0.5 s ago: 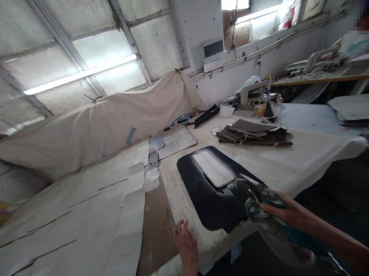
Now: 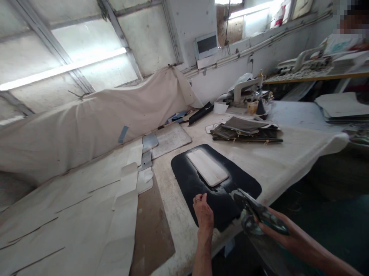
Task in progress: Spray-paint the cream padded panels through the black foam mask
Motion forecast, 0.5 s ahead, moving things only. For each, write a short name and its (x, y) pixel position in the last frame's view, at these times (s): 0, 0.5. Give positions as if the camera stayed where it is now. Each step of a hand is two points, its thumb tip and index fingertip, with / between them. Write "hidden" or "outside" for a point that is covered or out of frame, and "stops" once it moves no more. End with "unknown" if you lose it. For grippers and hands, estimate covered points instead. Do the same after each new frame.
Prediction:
metal spray gun with green hose: (258, 220) (264, 227)
left hand: (204, 202)/(207, 193) (205, 221)/(204, 212)
right hand: (258, 223)/(252, 212) (266, 233)/(259, 214)

